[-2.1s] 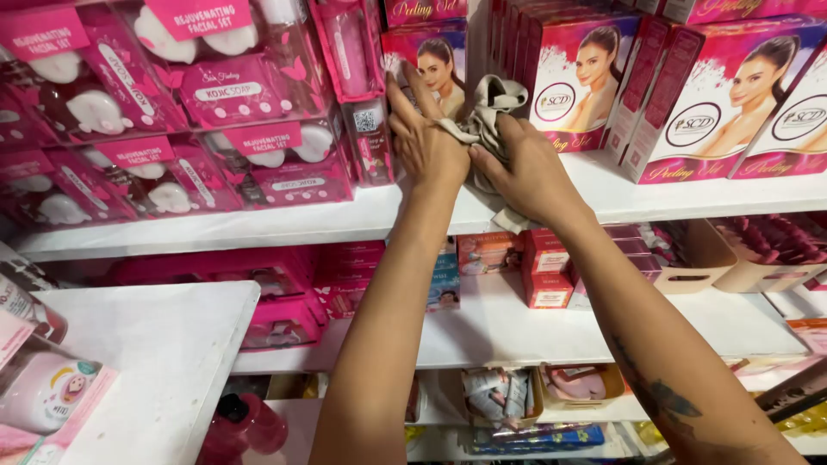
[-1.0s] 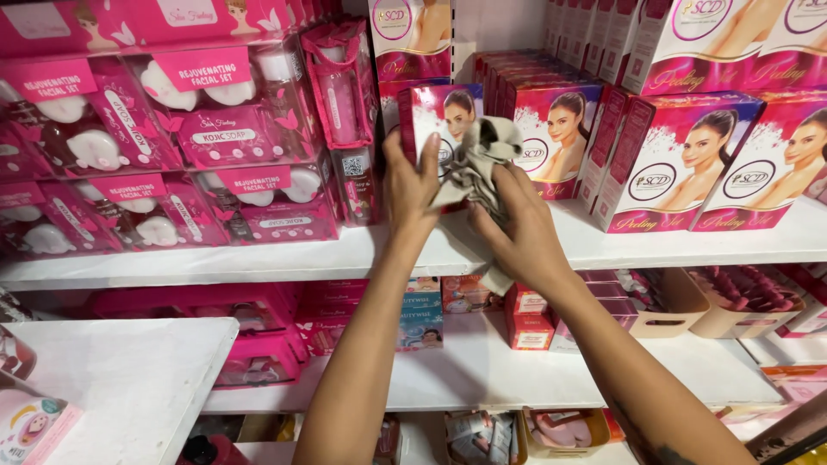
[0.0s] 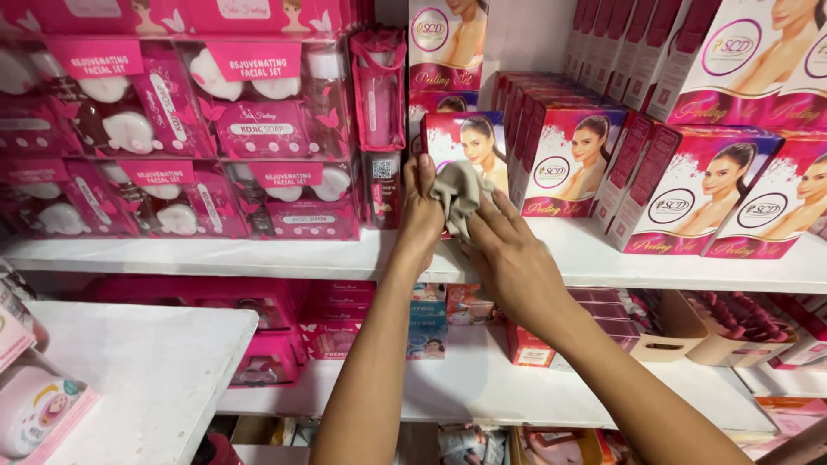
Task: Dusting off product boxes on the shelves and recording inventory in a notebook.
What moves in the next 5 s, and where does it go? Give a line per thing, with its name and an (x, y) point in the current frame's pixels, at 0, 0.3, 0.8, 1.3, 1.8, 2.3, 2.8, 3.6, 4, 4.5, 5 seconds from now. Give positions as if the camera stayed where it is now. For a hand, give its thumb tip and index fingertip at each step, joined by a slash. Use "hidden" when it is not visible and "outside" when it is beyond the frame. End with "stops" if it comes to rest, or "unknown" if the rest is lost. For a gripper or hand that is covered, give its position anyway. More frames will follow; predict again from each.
grey-beige dusting cloth: (456, 196) (447, 132) (462, 178) (453, 114) (474, 195) (589, 191) (581, 195) (503, 76) (493, 65) (497, 54) (512, 48)
pink SCD Peeling Set box: (465, 168) (456, 176) (466, 165) (464, 179) (472, 172) (588, 167) (604, 161) (609, 164) stops
pink SCD Peeling Set box: (446, 39) (446, 39) (446, 39) (446, 39) (446, 39) (446, 39) (446, 39) (446, 39) (475, 11) (476, 11) (481, 18)
left hand: (423, 157)/(432, 158) (429, 159)/(427, 153) (429, 159)/(433, 154) (436, 163)/(430, 157) (433, 160)/(430, 158) (563, 194)/(518, 141) (558, 183)/(532, 123) (498, 106)/(480, 57) (485, 100)/(459, 48) (480, 96)/(445, 40) (485, 93)/(441, 46)
right hand: (470, 250)/(471, 214) (462, 170)/(460, 131) (473, 230)/(473, 192) (468, 149)/(470, 112) (497, 242)/(489, 205) (614, 243)/(609, 193) (596, 233)/(598, 198) (510, 117)/(525, 72) (491, 105)/(510, 62) (493, 91)/(518, 52) (499, 78)/(518, 42)

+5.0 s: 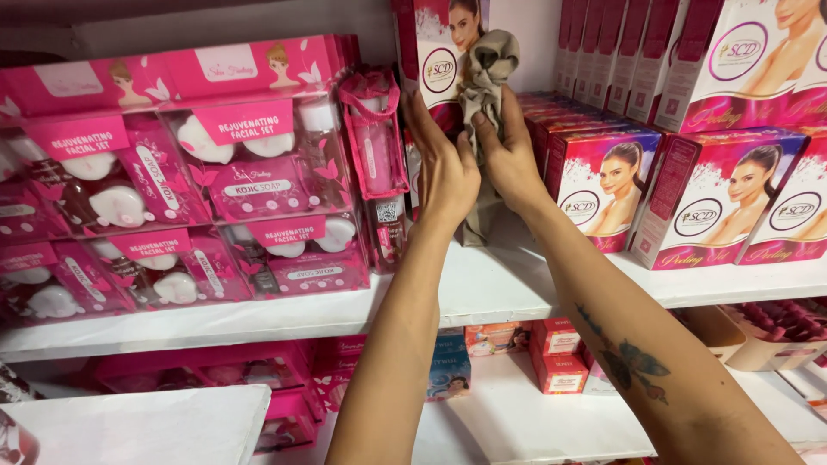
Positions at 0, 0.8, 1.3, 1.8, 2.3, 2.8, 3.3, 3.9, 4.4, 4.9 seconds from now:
grey-beige dusting cloth: (486, 85) (524, 141) (546, 269) (467, 245) (441, 142) (461, 257) (444, 133) (462, 198) (493, 246) (688, 214)
pink SCD Peeling Set box: (450, 58) (486, 106) (488, 207) (478, 211) (469, 231) (476, 213) (465, 234) (481, 230) (498, 216) (565, 221)
left hand: (464, 133)/(412, 91) (478, 170)/(429, 128) (447, 213)/(429, 190) (431, 222)/(421, 196) (438, 214)/(427, 186) (449, 229)/(429, 191) (445, 217)/(435, 186) (446, 223)/(436, 191) (449, 220)/(439, 187) (514, 219)/(481, 183)
right hand: (477, 116)/(491, 77) (512, 190)/(532, 151) (545, 322)/(555, 285) (490, 299)/(490, 249) (469, 183)/(464, 133) (487, 314)/(473, 265) (467, 176)/(466, 125) (500, 242)/(484, 196) (517, 285)/(514, 240) (703, 267)/(727, 215)

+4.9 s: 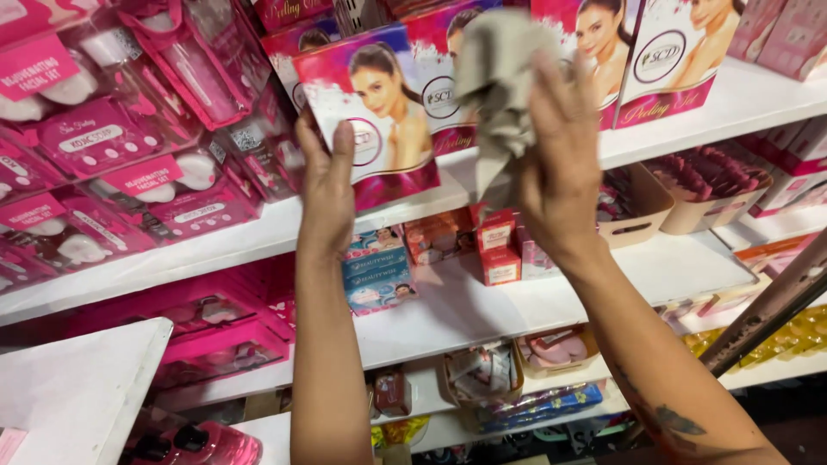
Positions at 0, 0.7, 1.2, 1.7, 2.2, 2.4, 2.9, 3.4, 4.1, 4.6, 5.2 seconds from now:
grey-beige dusting cloth: (499, 90) (522, 83) (515, 76) outside outside outside outside outside outside (343, 123) (248, 132)
pink SCD Peeling Set box: (371, 119) (461, 110) (475, 104) stops
pink SCD Peeling Set box: (295, 10) (295, 10) (295, 10) (295, 10) outside outside outside outside outside (279, 73) (327, 138)
left hand: (341, 126)/(322, 94) (461, 139)/(391, 95) (364, 89)/(310, 72) (300, 28)/outside (309, 23)/outside (315, 27)/outside (319, 32)/outside (324, 34)/outside (297, 26)/outside (230, 148)/(228, 114) (275, 161)/(270, 123)
right hand: (532, 144)/(519, 84) (513, 144)/(528, 78) (530, 131)/(519, 62) (295, 32)/outside outside outside (321, 1)/outside outside (353, 5)/outside (342, 187)/(348, 142) (289, 161)/(253, 103)

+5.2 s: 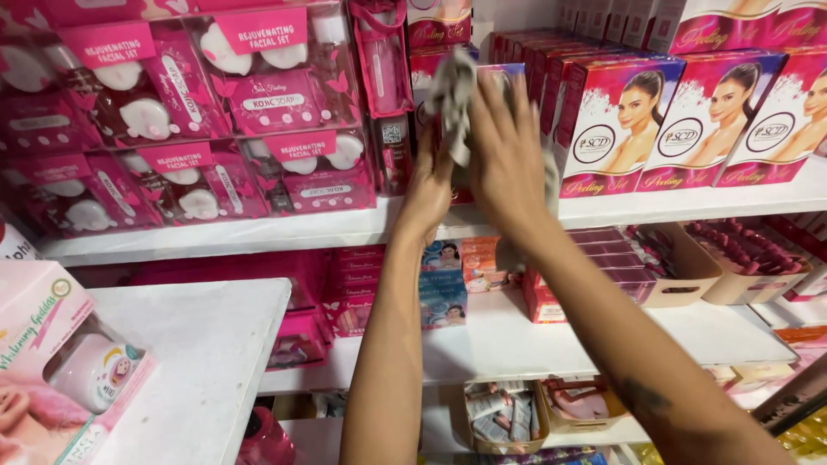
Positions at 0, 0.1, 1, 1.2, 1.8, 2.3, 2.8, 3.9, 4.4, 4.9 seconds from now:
grey-beige dusting cloth: (457, 106) (455, 70) (468, 92) (483, 118) (590, 89) outside outside (585, 2) outside outside
pink SCD Peeling Set box: (491, 129) (470, 144) (476, 147) (478, 131) (500, 52) outside outside outside stops
pink SCD Peeling Set box: (439, 19) (439, 19) (439, 19) (439, 19) (439, 19) (439, 19) (439, 19) (439, 19) (439, 19) outside
left hand: (452, 139)/(441, 109) (451, 140)/(437, 117) (459, 142)/(446, 120) (463, 160)/(447, 119) (490, 100)/(445, 50) (523, 10)/outside outside outside outside (478, 6)/outside
right hand: (480, 137)/(475, 83) (473, 80)/(471, 21) (491, 91)/(482, 39) (506, 153)/(497, 105) (619, 85)/(595, 29) outside outside (606, 6)/(588, 5) outside (525, 11)/outside

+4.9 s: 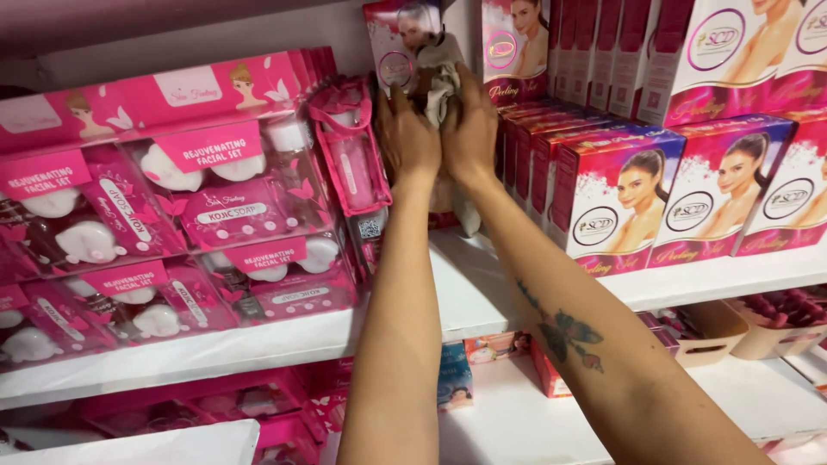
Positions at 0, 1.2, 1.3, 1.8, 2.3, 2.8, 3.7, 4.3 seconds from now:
grey-beige dusting cloth: (441, 84) (440, 91) (440, 91) (447, 84) (474, 123) (422, 270) (447, 288) (452, 235)
pink SCD Peeling Set box: (407, 58) (418, 66) (416, 66) (419, 65) (447, 99) (439, 222) (443, 226) (448, 226)
left hand: (414, 100)/(392, 80) (433, 98)/(374, 83) (430, 99)/(372, 83) (418, 91)/(372, 74) (429, 123)/(381, 95) (413, 241)/(414, 214) (420, 244)/(404, 215) (425, 252)/(404, 220)
right hand: (458, 105)/(461, 63) (451, 99)/(453, 71) (451, 99)/(453, 71) (457, 100)/(472, 51) (479, 146)/(503, 101) (433, 307)/(433, 253) (467, 315)/(451, 278) (460, 274)/(456, 223)

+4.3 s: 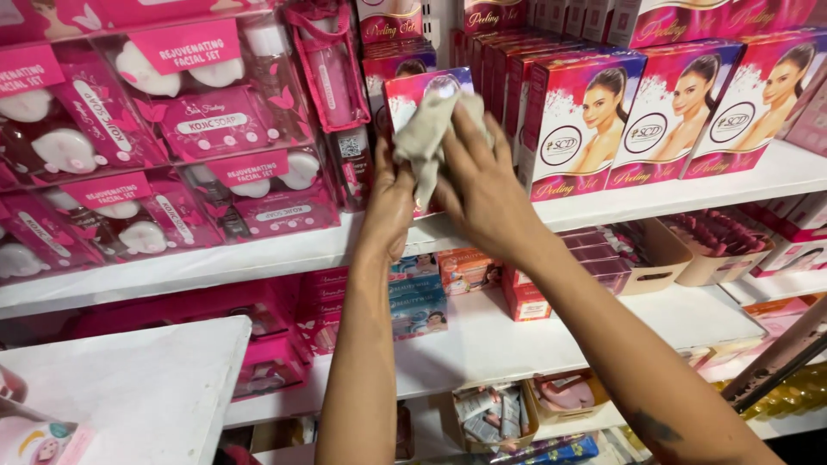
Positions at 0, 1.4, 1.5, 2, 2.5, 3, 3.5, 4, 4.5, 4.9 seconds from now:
grey-beige dusting cloth: (437, 132) outside outside (510, 12) (519, 5) (457, 86) (474, 115) (475, 118) (458, 147) (429, 196)
pink SCD Peeling Set box: (433, 132) outside outside outside outside (513, 4) stops
pink SCD Peeling Set box: (394, 71) (394, 71) (394, 71) (394, 71) (394, 71) (394, 71) (439, 104) (440, 111) (422, 138) (437, 152)
left hand: (409, 162)/(388, 133) outside outside (483, 17)/outside (474, 3)/outside (437, 98)/(399, 61) (456, 106)/(398, 68) (432, 121)/(396, 103) (405, 152)/(403, 135) (419, 167)/(411, 151)
right hand: (444, 174)/(442, 118) (566, 2)/outside (556, 3)/outside (543, 30)/outside (538, 11)/outside (479, 129)/(472, 60) (482, 157)/(493, 108) (478, 153)/(491, 109) (465, 178)/(481, 123) (442, 243)/(443, 197)

